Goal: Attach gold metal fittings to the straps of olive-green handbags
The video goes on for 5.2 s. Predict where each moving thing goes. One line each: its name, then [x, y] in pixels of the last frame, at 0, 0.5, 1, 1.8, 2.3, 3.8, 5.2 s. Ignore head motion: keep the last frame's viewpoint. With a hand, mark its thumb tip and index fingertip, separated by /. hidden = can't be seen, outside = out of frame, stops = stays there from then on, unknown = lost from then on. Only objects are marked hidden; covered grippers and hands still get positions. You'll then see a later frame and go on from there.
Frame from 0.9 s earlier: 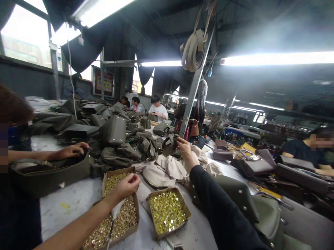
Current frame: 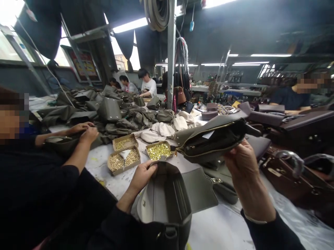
olive-green handbag with flap and buckle strap: [167, 201] [169, 208] [169, 216] [172, 211] [168, 205] hidden [171, 206]
olive-green zippered inner pouch: [211, 139] [204, 160] [167, 202] [169, 202] [168, 203] hidden [168, 205]
left hand: [157, 165]/[161, 162] [158, 165]/[161, 162] [158, 165]/[159, 162] [163, 175]/[165, 176] [154, 177]/[158, 181] [96, 131]/[88, 136] [165, 177]/[165, 177]
right hand: [226, 138]/[232, 134] [212, 148]/[210, 147] [164, 188]/[162, 181] [173, 174]/[170, 172] [173, 173]/[171, 171] [126, 147]/[129, 145] [174, 174]/[175, 177]

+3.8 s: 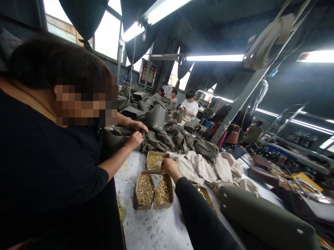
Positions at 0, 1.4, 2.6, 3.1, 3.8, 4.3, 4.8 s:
left hand: [149, 139]/[142, 141] outside outside outside outside outside outside
right hand: [160, 167]/[163, 165] outside outside outside outside outside outside

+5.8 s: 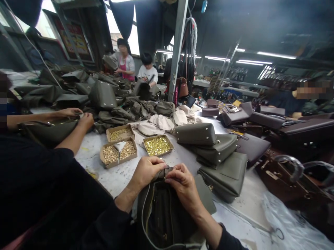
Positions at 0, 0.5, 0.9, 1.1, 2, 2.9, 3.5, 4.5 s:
left hand: [166, 164]/[166, 165] [167, 166]/[168, 168] [167, 168]/[167, 169] [168, 167]/[168, 169] [169, 168]/[167, 169] [170, 169]/[167, 168] [167, 171]/[165, 166] [160, 172]/[157, 164]
right hand: [166, 179]/[166, 180] [167, 176]/[164, 176] [167, 176]/[165, 176] [167, 176]/[165, 176] [168, 177]/[172, 175] [169, 174]/[172, 174] [168, 169]/[167, 164] [163, 170]/[163, 169]

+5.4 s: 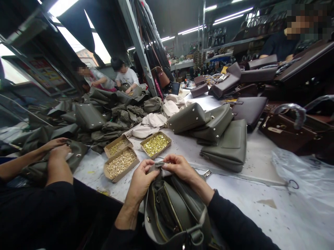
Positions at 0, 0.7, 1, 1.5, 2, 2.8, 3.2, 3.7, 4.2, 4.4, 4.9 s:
olive-green handbag with flap and buckle strap: [176, 214] [178, 212] [173, 216] [166, 212] [161, 197] [141, 198] [141, 199] [171, 204] [182, 212] [185, 213] [184, 215]
olive-green zippered inner pouch: [170, 208] [173, 213] [173, 218] [167, 214] hidden hidden hidden [176, 205] [187, 210] [189, 211] [187, 214]
small gold stud cap: hidden hidden hidden hidden hidden hidden [123, 154] [149, 167] [164, 173] [164, 177] [164, 179]
left hand: [160, 170]/[155, 164] [157, 174]/[157, 171] [156, 184]/[151, 177] [155, 186]/[155, 179] [154, 191]/[158, 184] [156, 194]/[160, 188] [152, 197]/[158, 189] [157, 189]/[160, 183] [163, 187]/[165, 184] [162, 187]/[166, 185] [162, 188]/[167, 186]
right hand: [162, 168]/[163, 164] [167, 173]/[165, 177] [169, 180]/[167, 191] [169, 185]/[168, 195] [160, 164]/[159, 165] [131, 163]/[132, 165] [122, 156]/[124, 157] [148, 165]/[152, 164] [164, 174]/[166, 173] [163, 177]/[166, 177] [163, 179]/[164, 180]

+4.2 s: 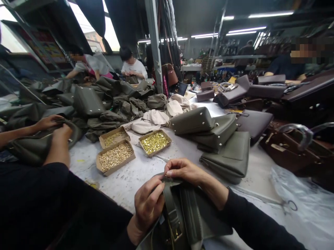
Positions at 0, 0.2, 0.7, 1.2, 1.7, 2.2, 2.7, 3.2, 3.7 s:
olive-green handbag with flap and buckle strap: [180, 221] [183, 222] [182, 224] [181, 225] [181, 225] [180, 226] [180, 227] [179, 228] [179, 213]
olive-green zippered inner pouch: [185, 219] [187, 221] [186, 223] [186, 224] [186, 222] [185, 223] [184, 224] [184, 224] [173, 211]
small gold stud cap: [165, 175] [165, 179] [164, 182] [164, 182] [163, 181] hidden hidden hidden hidden
left hand: [161, 190]/[164, 187] [160, 189]/[165, 188] [160, 191]/[166, 189] [160, 190]/[163, 190] [159, 189]/[162, 190] [159, 189]/[163, 190] [160, 189]/[162, 189] [159, 189]/[159, 189] [156, 168]/[156, 162]
right hand: [166, 176]/[167, 175] [166, 179]/[166, 179] [164, 181]/[164, 182] [166, 184]/[164, 187] [164, 183]/[162, 182] [160, 185]/[165, 183] [164, 182]/[163, 182] [159, 185]/[167, 186] outside

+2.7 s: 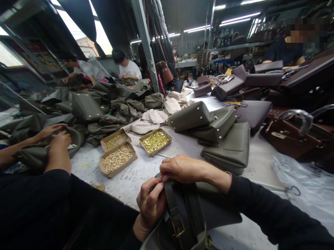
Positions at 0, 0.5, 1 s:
olive-green handbag with flap and buckle strap: [184, 219] [183, 221] [181, 207]
olive-green zippered inner pouch: [188, 217] [188, 216] [176, 205]
left hand: [162, 186]/[163, 185] [162, 186]/[161, 185] [157, 166]/[156, 160]
right hand: [165, 179]/[165, 179] [161, 182]/[169, 182] outside

